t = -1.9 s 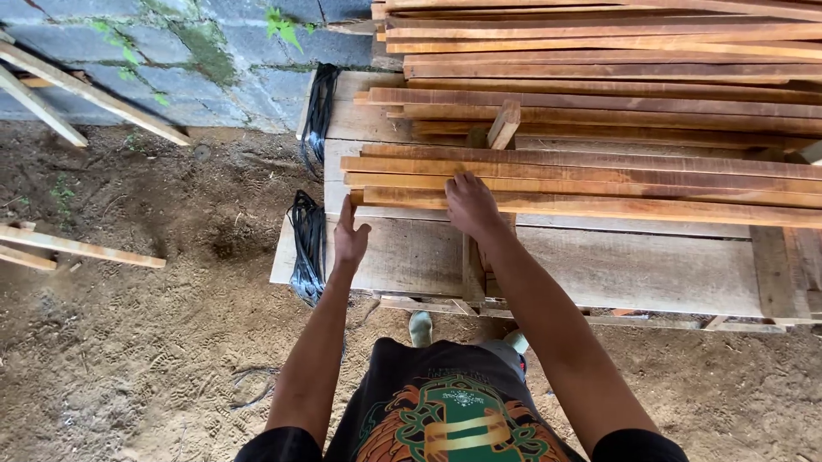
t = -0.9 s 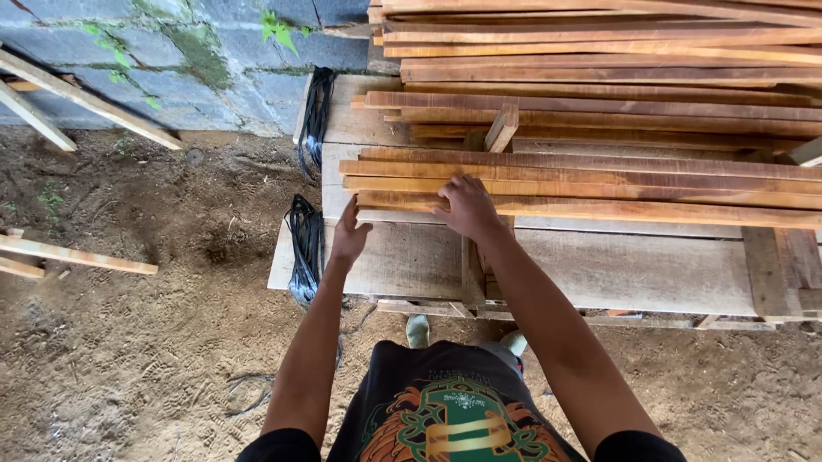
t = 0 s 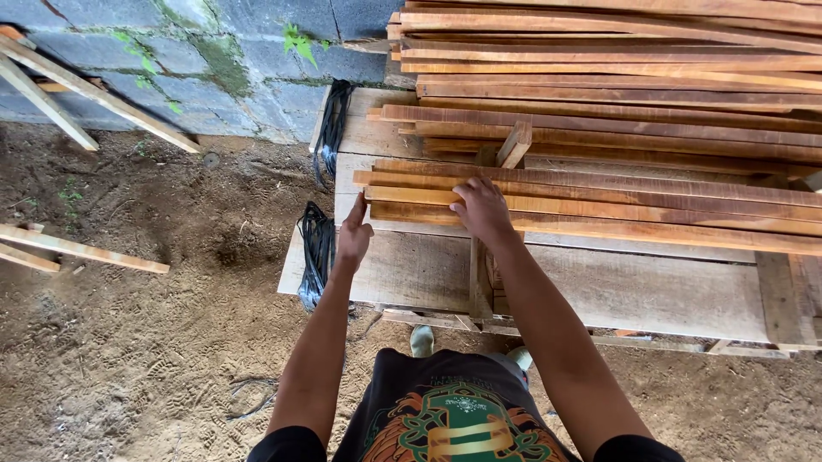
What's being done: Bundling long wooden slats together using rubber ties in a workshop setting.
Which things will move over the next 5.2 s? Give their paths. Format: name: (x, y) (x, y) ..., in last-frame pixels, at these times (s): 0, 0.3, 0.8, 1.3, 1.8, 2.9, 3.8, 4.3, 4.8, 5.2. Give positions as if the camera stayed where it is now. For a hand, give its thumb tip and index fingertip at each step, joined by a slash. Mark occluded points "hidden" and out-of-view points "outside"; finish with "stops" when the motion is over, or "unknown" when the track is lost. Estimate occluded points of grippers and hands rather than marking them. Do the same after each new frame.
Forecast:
pair of long wooden slats: (610, 182) (610, 182) (610, 182) (610, 182) (610, 182) (610, 182) (605, 185) (627, 185) stops
left hand: (371, 238)/(361, 192) (373, 238)/(366, 192) (374, 237)/(371, 193) (376, 235)/(364, 186) (366, 213)/(352, 173) (367, 190)/(364, 166) (379, 188)/(378, 167) (442, 239)/(442, 176) (434, 234)/(437, 175) (472, 243)/(481, 188)
right hand: (455, 208)/(456, 193) (457, 208)/(458, 195) (459, 208)/(459, 193) (459, 209)/(465, 189) (433, 195)/(434, 176) (447, 178)/(457, 159) (444, 174)/(452, 162) (489, 232)/(507, 180) (485, 224)/(511, 179) (522, 242)/(530, 193)

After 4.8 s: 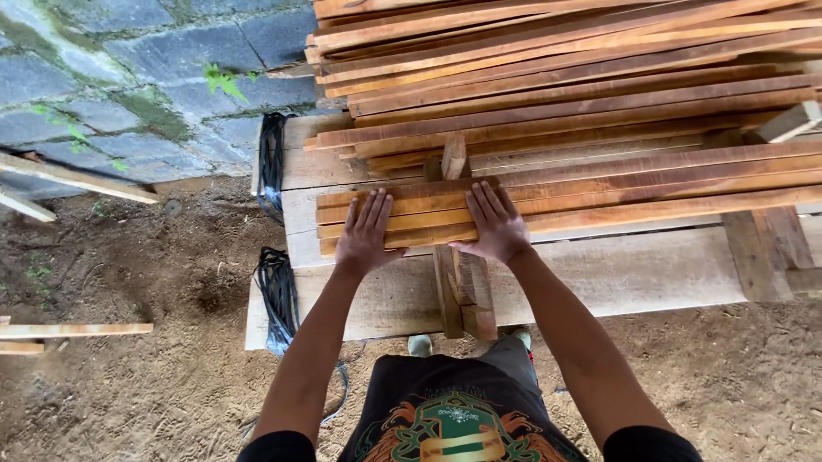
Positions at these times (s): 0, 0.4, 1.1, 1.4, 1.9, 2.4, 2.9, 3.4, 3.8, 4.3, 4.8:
pair of long wooden slats: (578, 217) (578, 217) (578, 217) (578, 217) (578, 217) (585, 205) (591, 218) (596, 224) (594, 228) (616, 239) (618, 244)
left hand: (401, 254)/(389, 196) (441, 255)/(438, 199) (542, 200)/(524, 165) (537, 202)/(525, 167) (553, 212)/(533, 181) (539, 215)/(533, 203) (540, 235)/(540, 225) (535, 245)/(540, 235) (541, 241)/(533, 222) (557, 261)/(557, 248) (538, 247)/(521, 253)
right hand: (448, 237)/(464, 189) (489, 247)/(486, 199) (659, 201)/(660, 166) (662, 202)/(659, 169) (695, 191)/(731, 177) (735, 183)/(714, 192) (739, 208)/(724, 206) (688, 229)/(693, 203) (678, 233)/(684, 208) (689, 251)/(713, 230) (704, 229)/(704, 230)

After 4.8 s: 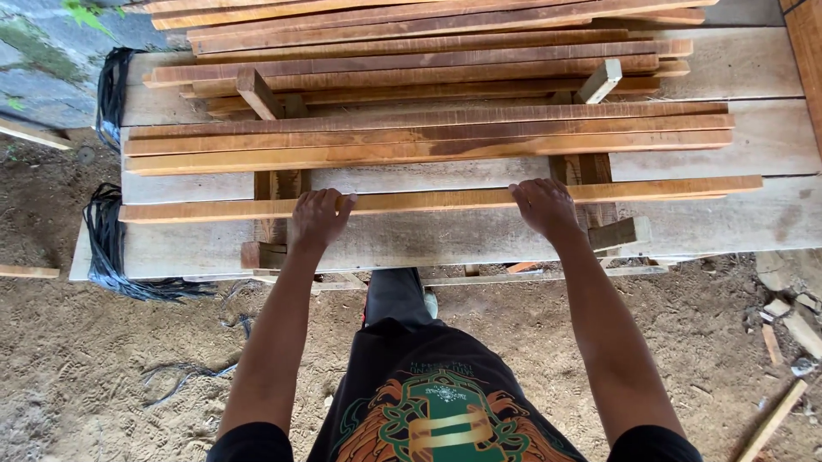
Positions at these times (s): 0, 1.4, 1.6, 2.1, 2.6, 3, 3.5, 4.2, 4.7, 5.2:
pair of long wooden slats: (438, 201) (440, 220) stops
pair of long wooden slats: (429, 151) (429, 151) (429, 151) (428, 153) (426, 153) (435, 161) (430, 168) (436, 185) (430, 188) (430, 209)
left hand: (351, 199)/(337, 205) (329, 214)/(313, 234) (330, 207)/(313, 234) (330, 172)/(325, 175) (347, 159)/(339, 145) (347, 176)/(346, 158) (340, 185)/(340, 163) (348, 200)/(339, 195) (346, 187)/(332, 194) (359, 204)/(346, 212)
right hand: (512, 190)/(520, 193) (550, 194)/(559, 214) (546, 191)/(556, 213) (552, 148)/(546, 162) (573, 147)/(552, 146) (580, 158)/(558, 156) (512, 156)/(527, 132) (508, 187)/(522, 178) (512, 173)/(521, 181) (501, 198)/(515, 205)

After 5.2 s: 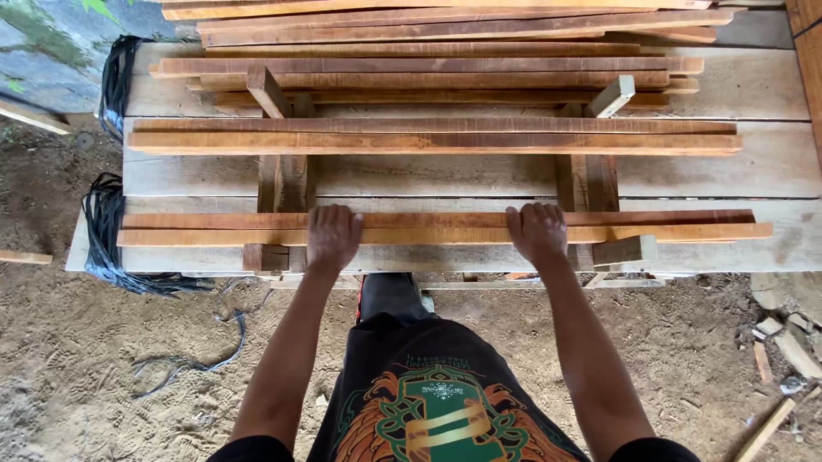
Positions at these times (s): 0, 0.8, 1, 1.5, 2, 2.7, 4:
pair of long wooden slats: (434, 141) (434, 141) (434, 141) (437, 140) (447, 147) (446, 161) (443, 186)
left hand: (366, 212)/(352, 219) (329, 208)/(322, 216) (331, 203)/(322, 214) (356, 145)/(351, 141) (361, 152)/(359, 139) (359, 176)/(358, 158) (360, 173)/(345, 174)
right hand: (508, 211)/(522, 218) (550, 200)/(559, 215) (551, 192)/(558, 210) (580, 141)/(558, 163) (590, 146)/(560, 146) (583, 142)/(598, 141) (523, 171)/(533, 174)

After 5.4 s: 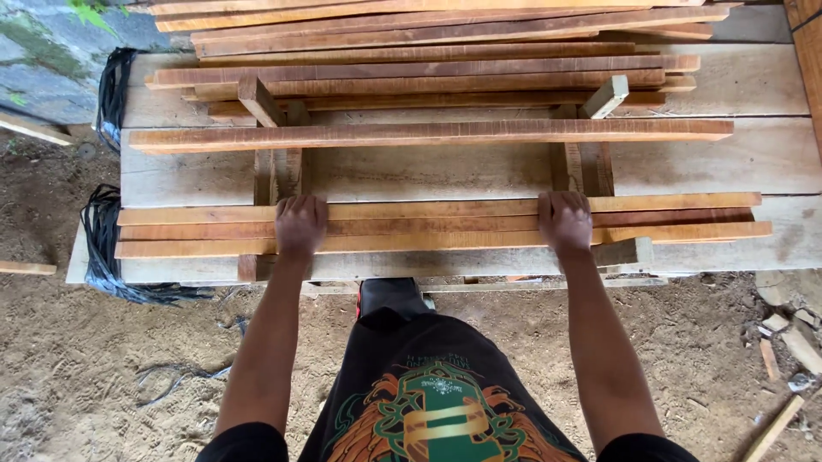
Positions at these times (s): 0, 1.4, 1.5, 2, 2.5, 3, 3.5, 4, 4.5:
pair of long wooden slats: (430, 133) (427, 141) (431, 142) (433, 153) (432, 160) (429, 168) (429, 188) stops
left hand: (324, 198)/(321, 208) (347, 138)/(346, 135) (347, 145)/(347, 136) (347, 165)/(344, 142) (343, 180)/(340, 159) (353, 165)/(342, 155) (346, 178)/(335, 185) (344, 191)/(337, 175) (342, 189)/(339, 180)
right hand: (540, 193)/(545, 206) (504, 137)/(513, 133) (506, 141)/(513, 130) (514, 158)/(516, 139) (509, 174)/(519, 150) (513, 162)/(520, 156) (509, 180)/(519, 184) (504, 188)/(520, 172) (503, 188)/(517, 171)

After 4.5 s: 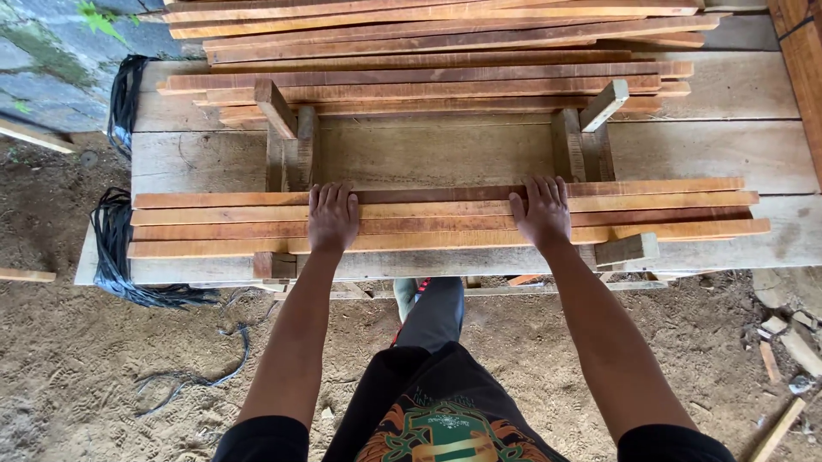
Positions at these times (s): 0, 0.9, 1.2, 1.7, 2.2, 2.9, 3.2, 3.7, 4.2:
pair of long wooden slats: (439, 196) (420, 190) stops
left hand: (353, 196)/(350, 187) (352, 197)/(344, 191) (298, 199)/(296, 190) (234, 216)/(229, 191) (232, 217)/(230, 187) (225, 244)/(230, 215) (157, 241)/(162, 232) (147, 241)/(142, 238) (146, 234)/(145, 235)
right hand: (511, 195)/(524, 178) (470, 193)/(489, 187) (373, 202)/(395, 193) (286, 209)/(311, 198) (287, 208)/(301, 190) (214, 240)/(256, 185) (223, 240)/(259, 183) stops

